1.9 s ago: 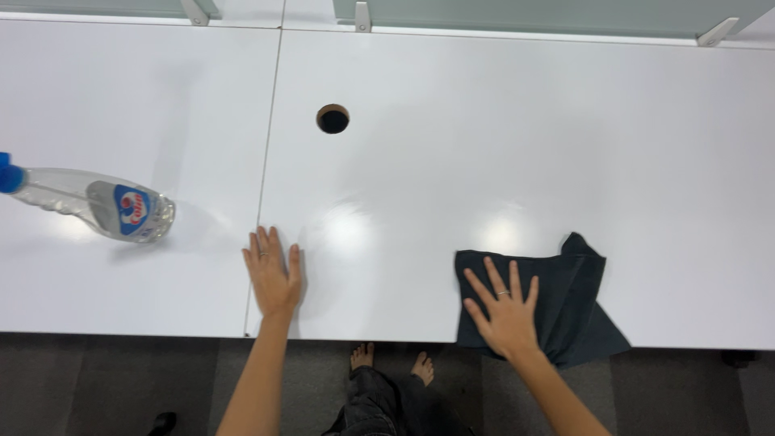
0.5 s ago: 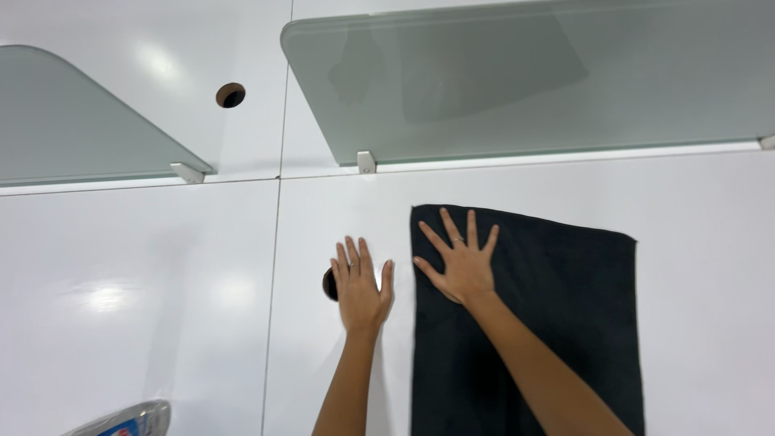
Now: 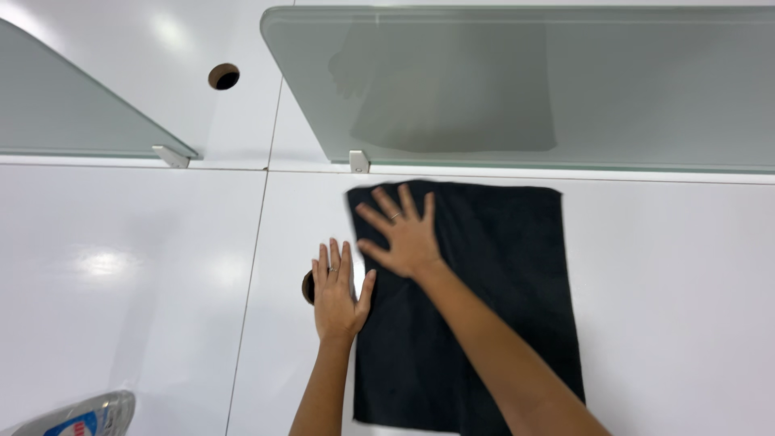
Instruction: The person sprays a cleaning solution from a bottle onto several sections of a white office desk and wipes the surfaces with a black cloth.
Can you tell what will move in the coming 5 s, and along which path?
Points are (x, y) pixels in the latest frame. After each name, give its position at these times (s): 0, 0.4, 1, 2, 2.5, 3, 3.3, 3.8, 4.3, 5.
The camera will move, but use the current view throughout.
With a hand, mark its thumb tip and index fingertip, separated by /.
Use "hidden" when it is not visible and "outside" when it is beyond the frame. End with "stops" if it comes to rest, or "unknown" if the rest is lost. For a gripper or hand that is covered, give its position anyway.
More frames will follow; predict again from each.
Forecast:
black cloth: (466, 309) (491, 316) (478, 314) (493, 360) (596, 380) (527, 413) (517, 429) outside outside outside
left hand: (374, 269)/(344, 240) (370, 270)/(342, 242) (369, 269)/(343, 242) (369, 266)/(344, 241) (367, 264)/(343, 240) (377, 269)/(349, 245) (368, 269)/(351, 243) (364, 326)/(350, 292) (390, 348)/(377, 313) (417, 398)/(402, 355)
right hand: (364, 243)/(365, 203) (428, 215)/(450, 183) (411, 230)/(423, 193) (406, 322)/(407, 284) (548, 319)/(554, 286) (436, 352)/(453, 313) (438, 423)/(434, 379) (575, 402)/(594, 368) outside/(439, 398) outside

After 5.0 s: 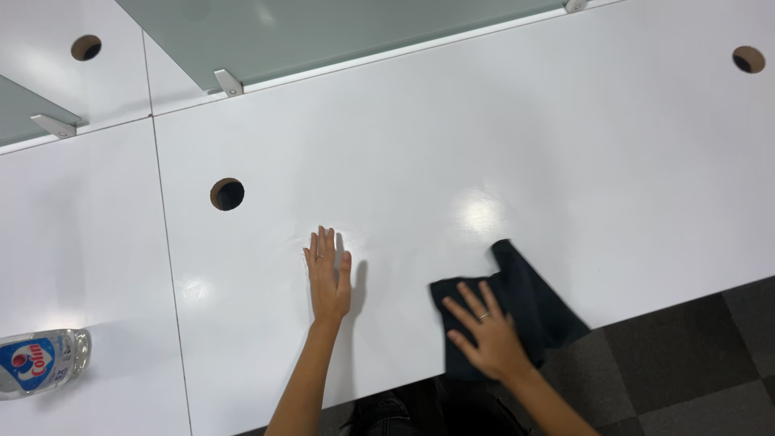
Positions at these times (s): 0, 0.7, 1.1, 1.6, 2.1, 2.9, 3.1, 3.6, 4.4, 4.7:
black cloth: (506, 321) (431, 302) (280, 315) (294, 314) stops
clear spray bottle with blue trigger: (39, 362) (39, 362) (39, 362) (39, 362) outside (307, 254) (454, 235) (597, 225) (586, 219) (611, 220)
left hand: (347, 253)/(332, 229) (328, 289)/(284, 256) (188, 322)/(121, 299) outside outside (278, 317)/(258, 276) (438, 282)/(440, 238) (472, 227)/(424, 189) (487, 236)/(441, 168) (485, 237)/(441, 167)
right hand: (449, 333)/(445, 298) (343, 229)/(334, 211) (199, 355)/(183, 324) (28, 409)/outside outside (268, 331)/(254, 245) (431, 280)/(429, 209) (603, 198)/(605, 211) (575, 169)/(571, 166) (612, 169)/(607, 156)

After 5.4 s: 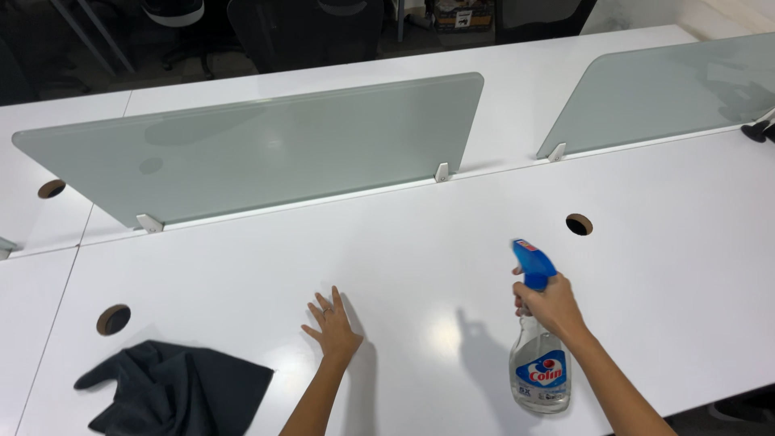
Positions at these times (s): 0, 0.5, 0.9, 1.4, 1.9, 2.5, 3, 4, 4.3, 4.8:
black cloth: (176, 390) (176, 390) (176, 390) (176, 390) (176, 390) (176, 390) (176, 390) (157, 392) (207, 358) (320, 349)
clear spray bottle with blue trigger: (538, 335) (588, 430) outside outside (569, 435) (327, 300) (187, 245) (54, 244) stops
left hand: (359, 339)/(332, 288) (391, 342)/(362, 294) (402, 348)/(381, 296) (403, 356)/(384, 300) (389, 343)/(355, 289) (252, 304)/(197, 251) (158, 322)/(89, 290) (156, 368)/(142, 357) (198, 343)/(183, 331) (307, 361)/(321, 328)
right hand: (516, 289)/(515, 278) (539, 392)/(535, 383) (576, 409)/(571, 397) (588, 435)/(582, 422) (522, 394)/(512, 378) (277, 301)/(281, 279) (122, 252)/(143, 223) (155, 298)/(207, 256) (232, 300)/(241, 298) (307, 301)/(314, 290)

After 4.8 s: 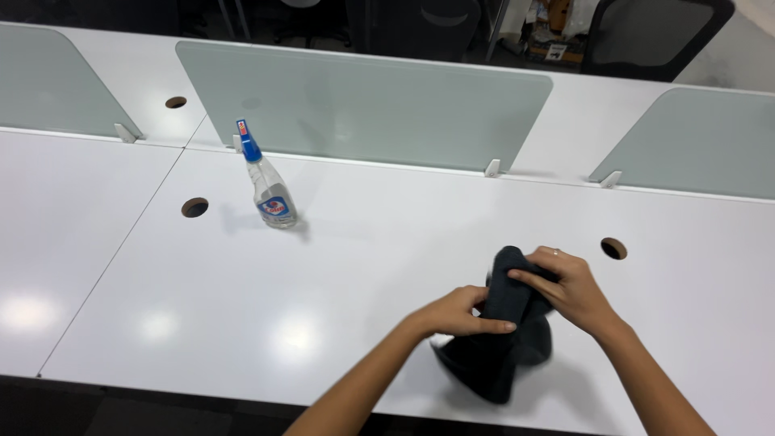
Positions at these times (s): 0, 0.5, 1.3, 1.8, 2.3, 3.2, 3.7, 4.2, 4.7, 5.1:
black cloth: (499, 327) (612, 302) (527, 258) (493, 244) (464, 251) (461, 237) (476, 246) (515, 259) (486, 249) (479, 255)
left hand: (511, 331)/(505, 307) (560, 293)/(535, 298) (394, 214)/(386, 204) (380, 193)/(370, 183) (380, 195)/(372, 184) (386, 201)/(371, 188) (346, 194)/(338, 185) (335, 191)/(328, 184) (369, 198)/(361, 189) (379, 206)/(381, 194)
right hand: (517, 276)/(519, 269) (643, 263)/(659, 255) (456, 236)/(466, 217) (415, 237)/(422, 214) (390, 235)/(392, 218) (383, 205)/(389, 185) (455, 202)/(464, 184) (508, 200)/(523, 192) (422, 206)/(437, 190) (389, 248)/(394, 226)

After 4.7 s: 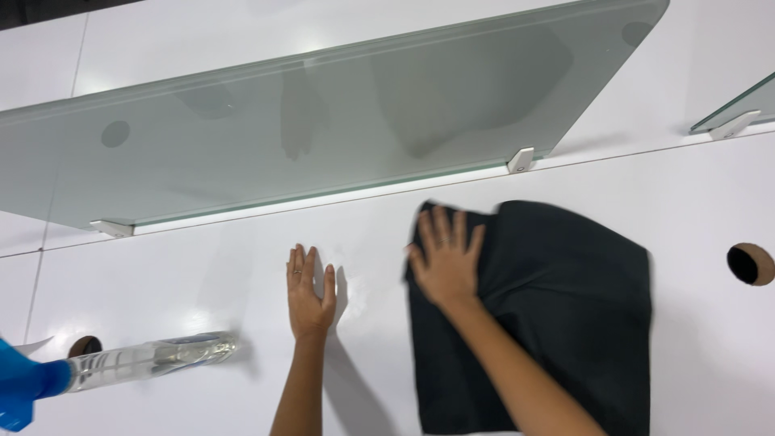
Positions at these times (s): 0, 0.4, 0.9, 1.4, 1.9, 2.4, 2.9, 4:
black cloth: (530, 321) (522, 338) (651, 318) (700, 344) (609, 363) (582, 383) (657, 386) (686, 426)
left hand: (330, 267)/(314, 248) (348, 269)/(345, 245) (330, 265)/(331, 241) (337, 265)/(337, 240) (368, 257)/(362, 241) (390, 365)/(374, 342) (373, 390)/(358, 364) (390, 372)/(366, 348)
right hand: (412, 250)/(428, 214) (382, 359)/(380, 312) (549, 280)/(551, 239) (648, 261)/(687, 240) (473, 343)/(485, 302) (452, 386)/(447, 343) (566, 348)/(570, 306) (568, 349)/(596, 318)

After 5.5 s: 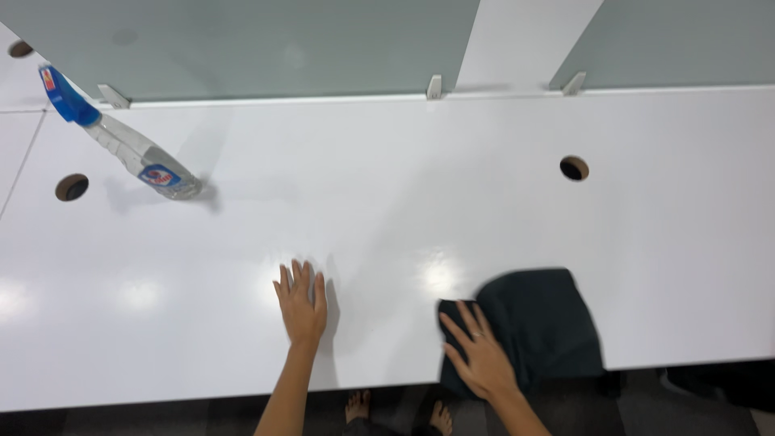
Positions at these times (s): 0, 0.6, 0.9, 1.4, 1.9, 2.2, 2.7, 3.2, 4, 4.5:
black cloth: (527, 333) (626, 328) (549, 345) (396, 358) (353, 364) (406, 377) (546, 359) (528, 348) (407, 333) (453, 308)
left hand: (320, 277)/(307, 264) (301, 289)/(284, 274) (294, 294)/(285, 278) (251, 311)/(251, 287) (215, 308)/(216, 287) (240, 296)/(234, 274) (252, 286)/(230, 271) (258, 284)/(236, 269) (249, 280)/(238, 264) (233, 275)/(219, 257)
right hand: (445, 345)/(444, 314) (552, 310)/(572, 285) (492, 316)/(520, 292) (295, 359)/(311, 318) (236, 396)/(235, 365) (313, 388)/(310, 356) (492, 341)/(496, 313) (468, 277)/(484, 253) (287, 325)/(277, 300) (422, 226)/(428, 202)

